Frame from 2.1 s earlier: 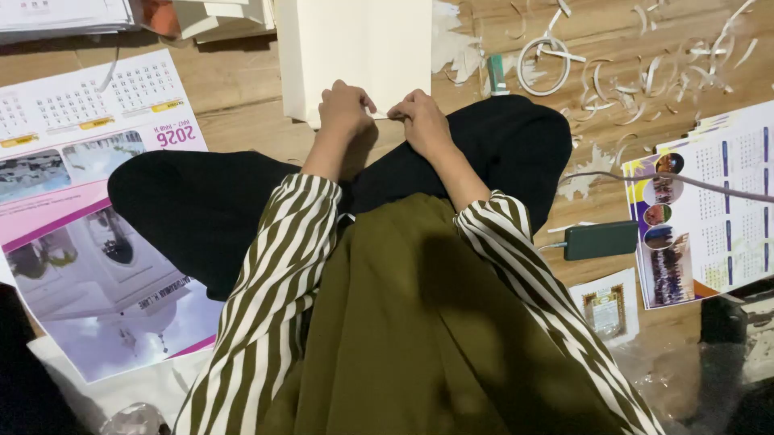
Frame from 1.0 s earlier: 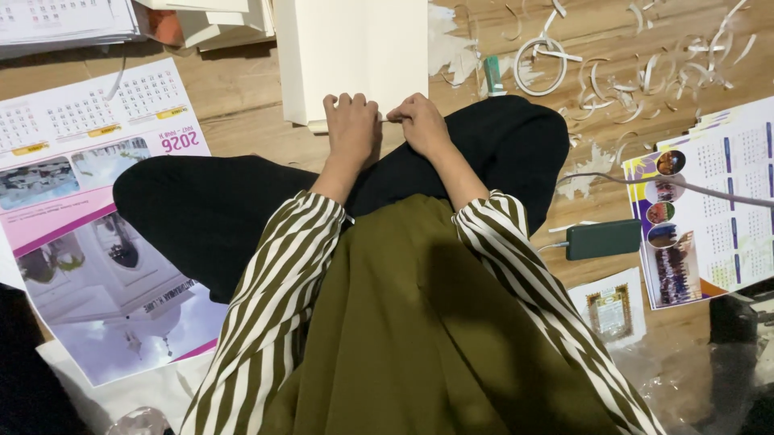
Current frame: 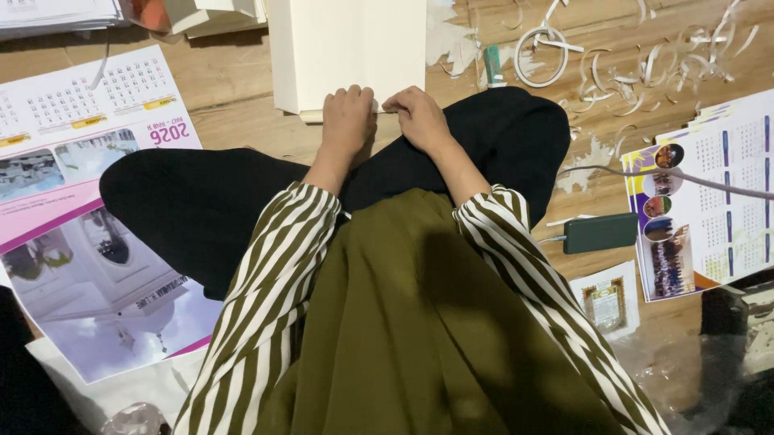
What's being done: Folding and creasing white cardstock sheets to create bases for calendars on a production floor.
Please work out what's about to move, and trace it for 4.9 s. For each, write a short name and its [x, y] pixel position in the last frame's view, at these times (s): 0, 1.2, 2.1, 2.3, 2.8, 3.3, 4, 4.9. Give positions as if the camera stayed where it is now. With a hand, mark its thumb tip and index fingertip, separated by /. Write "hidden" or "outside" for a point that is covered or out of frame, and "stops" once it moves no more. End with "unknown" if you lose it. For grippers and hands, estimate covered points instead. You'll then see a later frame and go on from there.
cream cardstock sheet with flaps: [348, 48] [351, 48] [348, 50] [348, 46] [351, 42] [351, 52] [350, 48] [357, 30]
left hand: [366, 111]/[365, 106] [365, 108]/[361, 110] [367, 109]/[363, 112] [367, 110]/[364, 111] [370, 120]/[349, 115] [357, 115]/[356, 104] [342, 115]/[333, 20] [344, 106]/outside
right hand: [404, 113]/[386, 108] [402, 120]/[385, 118] [399, 119]/[385, 118] [398, 118]/[385, 116] [409, 119]/[396, 114] [410, 107]/[397, 100] [390, 104]/[379, 97] [359, 131]/[347, 116]

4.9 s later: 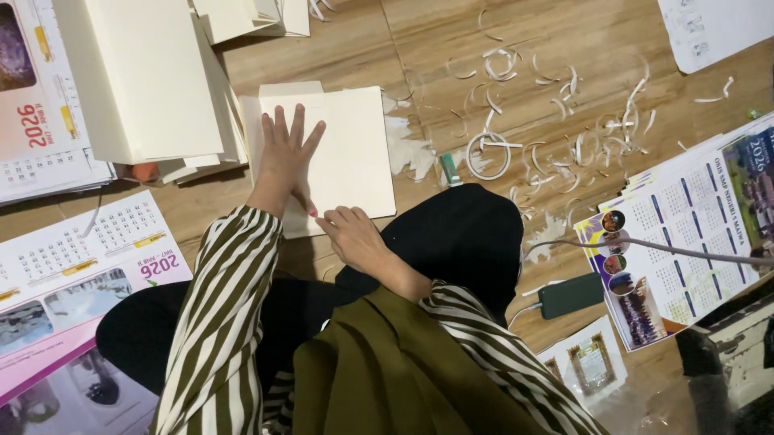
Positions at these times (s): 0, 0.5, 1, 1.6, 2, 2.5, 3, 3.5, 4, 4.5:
cream cardstock sheet with flaps: [321, 155] [321, 168] [322, 169] [325, 169] [320, 168] [312, 163] [310, 163] [306, 164] [306, 175] [298, 177]
left hand: [316, 213]/[321, 122] [290, 179]/[320, 135] [315, 213]/[325, 136] [312, 210]/[327, 136] [306, 202]/[325, 134] [310, 209]/[310, 138] [313, 208]/[310, 145] [298, 197]/[296, 143] [290, 203]/[288, 144] unknown
right hand: [332, 234]/[320, 222] [332, 242]/[316, 225] [382, 198]/[388, 175] [389, 182]/[393, 168] [382, 179]/[380, 171] [319, 160]/[319, 130] [306, 146]/[318, 107] [308, 167]/[319, 126] [324, 231]/[324, 188] [327, 241]/[324, 198]

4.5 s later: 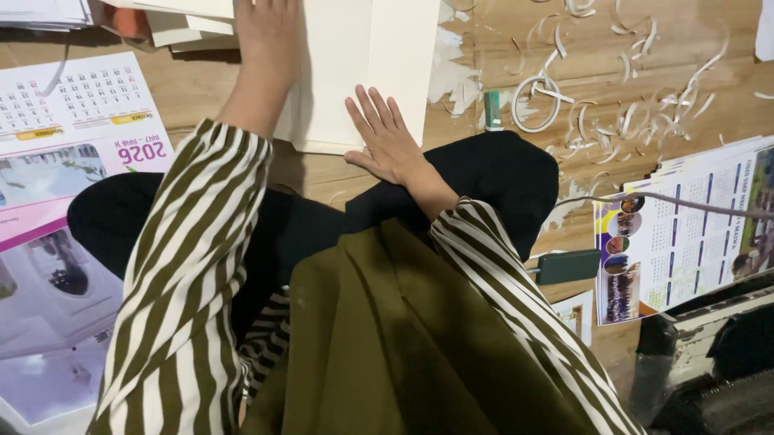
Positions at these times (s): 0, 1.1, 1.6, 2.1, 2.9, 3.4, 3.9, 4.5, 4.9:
cream cardstock sheet with flaps: [327, 63] [332, 51] [330, 45] [330, 40] [313, 53] [311, 53] [312, 51] [349, 103] [366, 102]
right hand: [343, 152]/[350, 99] [349, 117]/[365, 67] [342, 52]/outside [345, 46]/outside [359, 108]/[355, 72] [356, 158]/[345, 134] [351, 162]/[342, 137] [353, 130]/[368, 120] [400, 136]/[399, 142]

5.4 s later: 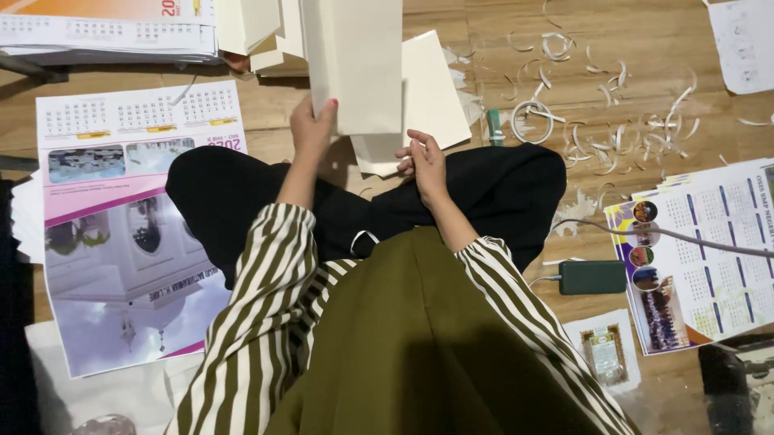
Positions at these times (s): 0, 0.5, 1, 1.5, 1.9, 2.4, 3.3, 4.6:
cream cardstock sheet with flaps: [356, 58] outside [229, 48] stops
cream cardstock sheet with flaps: [428, 97] [428, 97] [394, 89] [398, 76] [392, 82] stops
left hand: [337, 102]/[328, 101] outside [357, 127]/[336, 105] [355, 115]/[338, 81] [373, 132]/[378, 106] [385, 165]/[379, 133] [384, 149]/[375, 113] [376, 83]/[367, 46]
right hand: [415, 141]/[411, 132] [413, 133]/[410, 124] [448, 116]/[472, 92] [442, 120]/[464, 93] [435, 129]/[459, 105] [408, 140]/[421, 118] [398, 146]/[409, 110] [397, 151]/[407, 112]

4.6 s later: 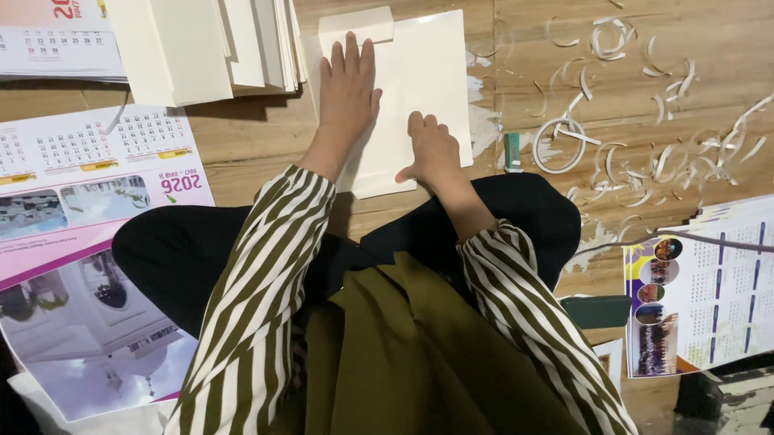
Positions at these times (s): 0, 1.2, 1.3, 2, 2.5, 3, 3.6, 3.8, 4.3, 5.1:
cream cardstock sheet with flaps: [392, 99] [391, 103] [392, 103] [392, 115] [391, 114] [389, 106] stops
left hand: [376, 88]/[363, 40] [383, 87]/[361, 29] [382, 87]/[360, 33] [378, 161]/[381, 57] [374, 169]/[387, 62] [373, 167]/[387, 62] [379, 174]/[391, 67] stops
right hand: [402, 183]/[415, 133] [400, 183]/[412, 131] [400, 183]/[413, 131] [396, 181]/[412, 129] [394, 180]/[411, 126] [408, 90]/[408, 85] [403, 30]/[406, 31] [412, 33]/[404, 29] [407, 30]/[409, 31] [403, 24]/[404, 21]

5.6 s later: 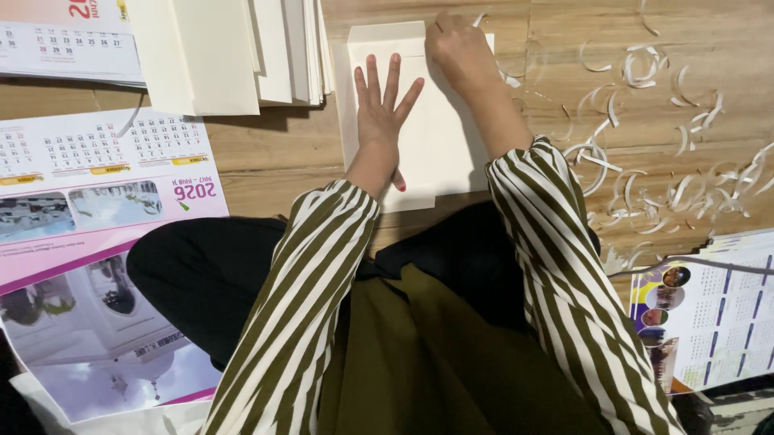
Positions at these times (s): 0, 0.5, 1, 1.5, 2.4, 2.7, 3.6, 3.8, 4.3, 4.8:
cream cardstock sheet with flaps: [416, 115] [416, 115] [416, 115] [415, 114] [414, 114] [414, 113] [413, 126] stops
left hand: [399, 182]/[418, 76] [398, 182]/[419, 77] [396, 181]/[418, 76] [400, 182]/[418, 76] [398, 181]/[415, 76] [397, 178]/[415, 75] [392, 164]/[409, 70] [389, 155]/[409, 70] [388, 163]/[408, 72] [390, 163]/[405, 73]
right hand: [441, 38]/[440, 35] [443, 39]/[444, 39] [437, 45]/[434, 35] [438, 38]/[438, 38] [432, 43]/[431, 33] [477, 16]/[473, 8] [439, 195]/[443, 197] [441, 194]/[445, 196] stops

